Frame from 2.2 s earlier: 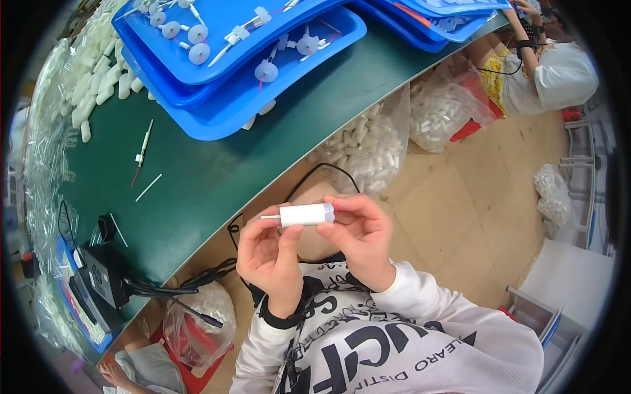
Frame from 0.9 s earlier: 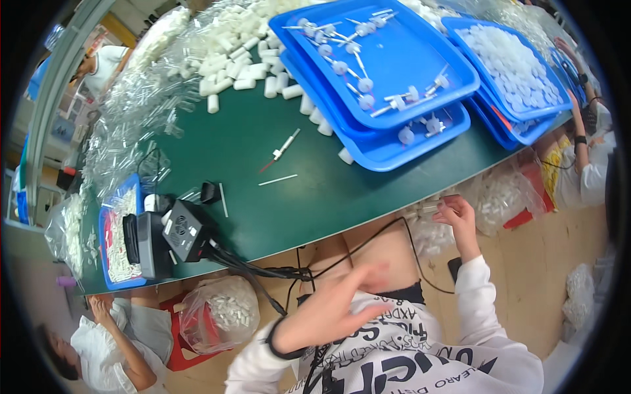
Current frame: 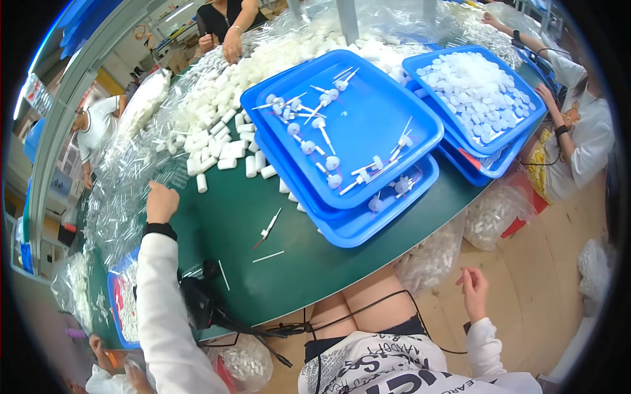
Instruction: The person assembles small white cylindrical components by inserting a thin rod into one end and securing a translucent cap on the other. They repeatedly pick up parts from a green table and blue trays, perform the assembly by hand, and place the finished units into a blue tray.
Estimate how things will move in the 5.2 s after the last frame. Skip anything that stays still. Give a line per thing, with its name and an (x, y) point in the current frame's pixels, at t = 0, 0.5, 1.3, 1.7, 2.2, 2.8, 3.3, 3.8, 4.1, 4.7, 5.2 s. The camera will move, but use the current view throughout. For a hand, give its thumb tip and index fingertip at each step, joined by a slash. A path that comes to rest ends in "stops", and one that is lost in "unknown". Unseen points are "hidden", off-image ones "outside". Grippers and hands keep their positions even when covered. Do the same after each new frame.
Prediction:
white foam cylinder: hidden hidden hidden (271, 296) (352, 341) (353, 314) (357, 320) (369, 326) (358, 336) (402, 310) (392, 318)
thin rod with translucent cap and red wire: (318, 123) (322, 115) (426, 116) (431, 235) (407, 317) (390, 288) (389, 297) (383, 320) (372, 334) (423, 306) (412, 312)
clear plastic tube: hidden hidden hidden hidden (321, 348) (324, 330) (328, 331) (337, 331) (334, 338) (355, 328) (366, 325)
left hand: (169, 189)/(155, 187) (205, 173)/(189, 174) (224, 169)/(210, 168) (283, 319)/(251, 253) (349, 346)/(349, 312) (354, 323)/(348, 302) (355, 327)/(348, 310) (364, 330)/(363, 321) (360, 340)/(358, 327) (371, 332)/(364, 308) (381, 329)/(376, 309)
right hand: (465, 271)/(462, 269) (335, 113)/(341, 107) (429, 118)/(426, 104) (443, 268)/(446, 181) (399, 335)/(419, 309) (390, 303)/(390, 283) (393, 311)/(390, 293) (392, 328)/(388, 319) (389, 341)/(387, 327) (404, 316)/(408, 300) (396, 325)/(397, 313)

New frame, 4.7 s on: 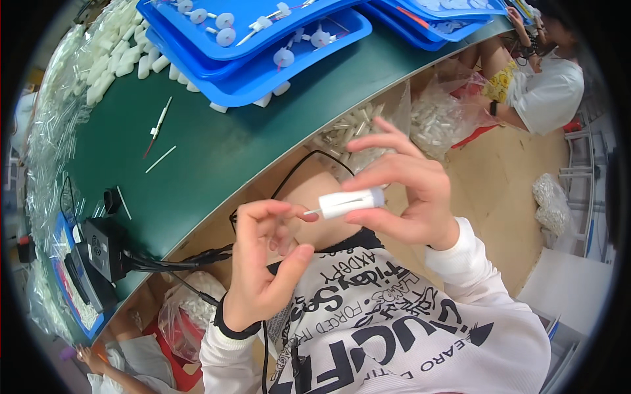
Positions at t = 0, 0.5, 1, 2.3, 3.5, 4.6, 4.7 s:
white foam cylinder: (345, 204) (333, 218) (328, 228) (313, 258) (318, 256) (277, 206) (280, 211)
thin rod with translucent cap and red wire: (377, 198) (362, 208) (352, 216) (336, 248) (338, 242) (265, 194) (268, 198)
clear plastic tube: (281, 239) (298, 234) (312, 235) (306, 262) (313, 260) (279, 209) (282, 214)
left hand: (306, 244)/(288, 207) (322, 238)/(307, 208) (324, 242)/(315, 215) (326, 269)/(312, 237) (325, 266)/(323, 238) (262, 203)/(293, 205) (260, 203)/(296, 208)
right hand: (351, 214)/(352, 187) (341, 228)/(339, 209) (340, 242)/(338, 217) (342, 255)/(333, 233) (342, 254)/(334, 224) (280, 220)/(275, 223) (279, 226)/(272, 220)

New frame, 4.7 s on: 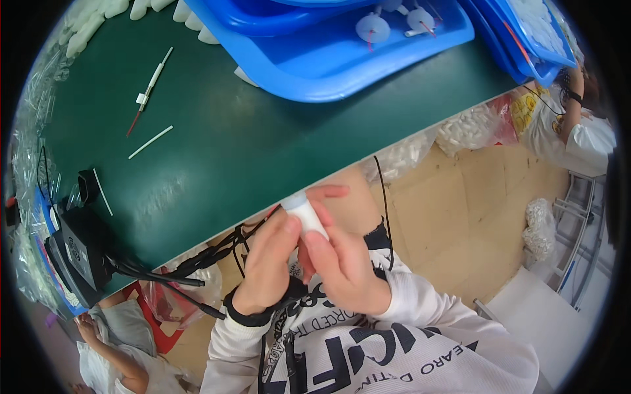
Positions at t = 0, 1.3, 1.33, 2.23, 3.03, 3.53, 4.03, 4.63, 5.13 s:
white foam cylinder: (309, 221) (307, 225) (313, 227) (381, 269) (308, 212) (320, 223) (314, 215) (370, 254) hidden
thin rod with translucent cap and red wire: (295, 201) (308, 210) (317, 214) (410, 260) (300, 194) (310, 200) (307, 196) (394, 257) hidden
clear plastic tube: (311, 225) (306, 229) (313, 232) (373, 273) (310, 217) (322, 228) (316, 221) (359, 255) hidden
left hand: (289, 215)/(328, 219) (316, 226)/(320, 221) (325, 234)/(317, 224) (367, 280)/(348, 268) (303, 218)/(320, 199) (294, 216)/(335, 224) (307, 228)/(326, 212) (361, 268)/(350, 243) (86, 340)/(52, 270)
right hand: (305, 239)/(293, 224) (349, 230)/(341, 213) (368, 225)/(356, 204) (399, 268)/(418, 236) (323, 232)/(293, 229) (312, 248)/(322, 226) (320, 242)/(300, 231) (368, 266)/(364, 241) (377, 108)/(377, 96)

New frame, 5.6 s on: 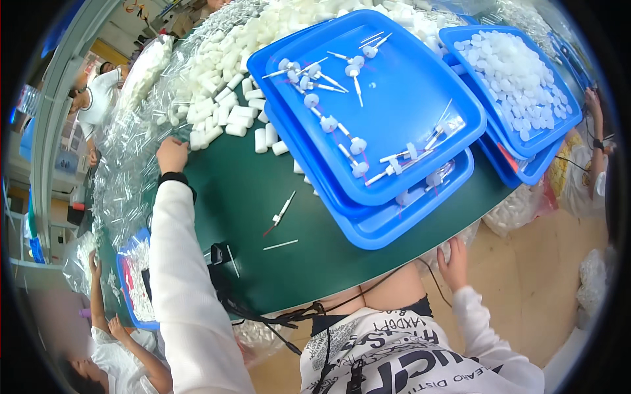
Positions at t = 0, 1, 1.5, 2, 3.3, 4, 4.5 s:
white foam cylinder: hidden hidden (347, 365) (355, 321) (369, 332) (360, 333) (384, 323)
thin rod with translucent cap and red wire: (353, 71) hidden hidden (423, 307) (387, 330) (380, 328) (408, 318)
clear plastic tube: hidden hidden hidden (330, 333) (338, 344) (332, 342) (344, 325)
left hand: (186, 143)/(179, 146) (162, 115)/(154, 127) (349, 373)/(342, 357) (358, 332)/(347, 315) (366, 336)/(362, 326) (361, 336)/(351, 328) (355, 331)/(353, 316)
right hand: (443, 250)/(447, 239) (350, 67)/(354, 55) (420, 120)/(409, 82) (412, 315)/(427, 301) (382, 340)/(391, 327) (375, 340)/(377, 326) (394, 324)/(391, 315)

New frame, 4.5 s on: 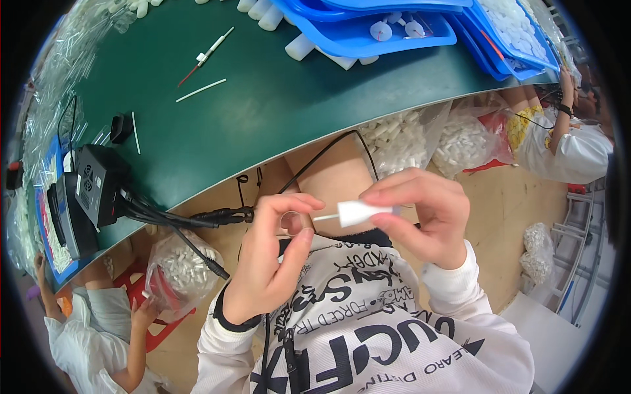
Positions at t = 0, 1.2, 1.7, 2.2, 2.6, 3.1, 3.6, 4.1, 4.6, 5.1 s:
white foam cylinder: (361, 212) (334, 220) (317, 233) (335, 238) (320, 233) (332, 251) (341, 258) (350, 256) (337, 247) (327, 245)
thin rod with translucent cap and red wire: (393, 208) (358, 209) (343, 223) (345, 232) (344, 226) (356, 240) (358, 251) (356, 243) (355, 235) (349, 234)
clear plastic tube: (294, 224) (318, 228) (300, 239) (305, 238) (310, 238) (325, 254) (334, 261) (333, 256) (332, 251) (320, 249)
left hand: (311, 234)/(308, 206) (326, 234)/(325, 206) (326, 244)/(315, 214) (332, 243)/(335, 223) (333, 243)/(331, 220) (339, 263)/(339, 225) (340, 270)/(340, 235) (337, 263)/(346, 232) (340, 256)/(341, 222) (335, 251)/(333, 228)
right hand: (375, 215)/(373, 196) (343, 222)/(344, 214) (347, 237)/(345, 213) (349, 242)/(346, 225) (364, 257)/(359, 206) (371, 249)/(356, 221) (367, 258)/(357, 240) (362, 259)/(356, 240) (364, 244)/(357, 220) (358, 247)/(351, 222)

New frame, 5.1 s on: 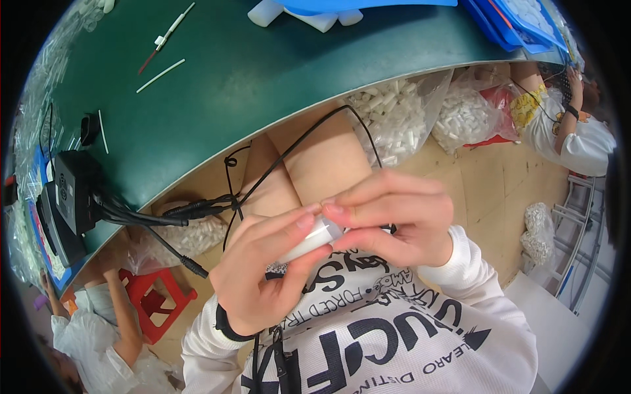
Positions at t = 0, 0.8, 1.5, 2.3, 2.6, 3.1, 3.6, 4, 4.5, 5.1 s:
white foam cylinder: (308, 241) (319, 253) (318, 228) (333, 241) (341, 252) (320, 203) (335, 190) hidden hidden hidden
thin rod with translucent cap and red wire: (333, 228) (351, 240) (334, 216) (362, 224) (368, 243) (345, 191) (359, 184) hidden hidden hidden
clear plastic tube: (300, 246) (310, 257) (312, 234) (322, 247) (329, 256) (311, 207) (328, 192) hidden hidden hidden
left hand: (319, 245)/(313, 222) (330, 262)/(313, 238) (319, 236)/(306, 219) (337, 251)/(349, 248) (339, 267)/(352, 262) (334, 214)/(295, 165) (333, 209)/(319, 189) (305, 339)/(314, 286) unknown
right hand: (345, 243)/(335, 215) (350, 263)/(349, 230) (335, 249)/(333, 205) (358, 241)/(365, 200) (358, 258)/(372, 227) (345, 209)/(342, 179) (365, 201)/(359, 174) (381, 90)/(386, 79) (386, 90)/(389, 84) (445, 152)/(442, 148)

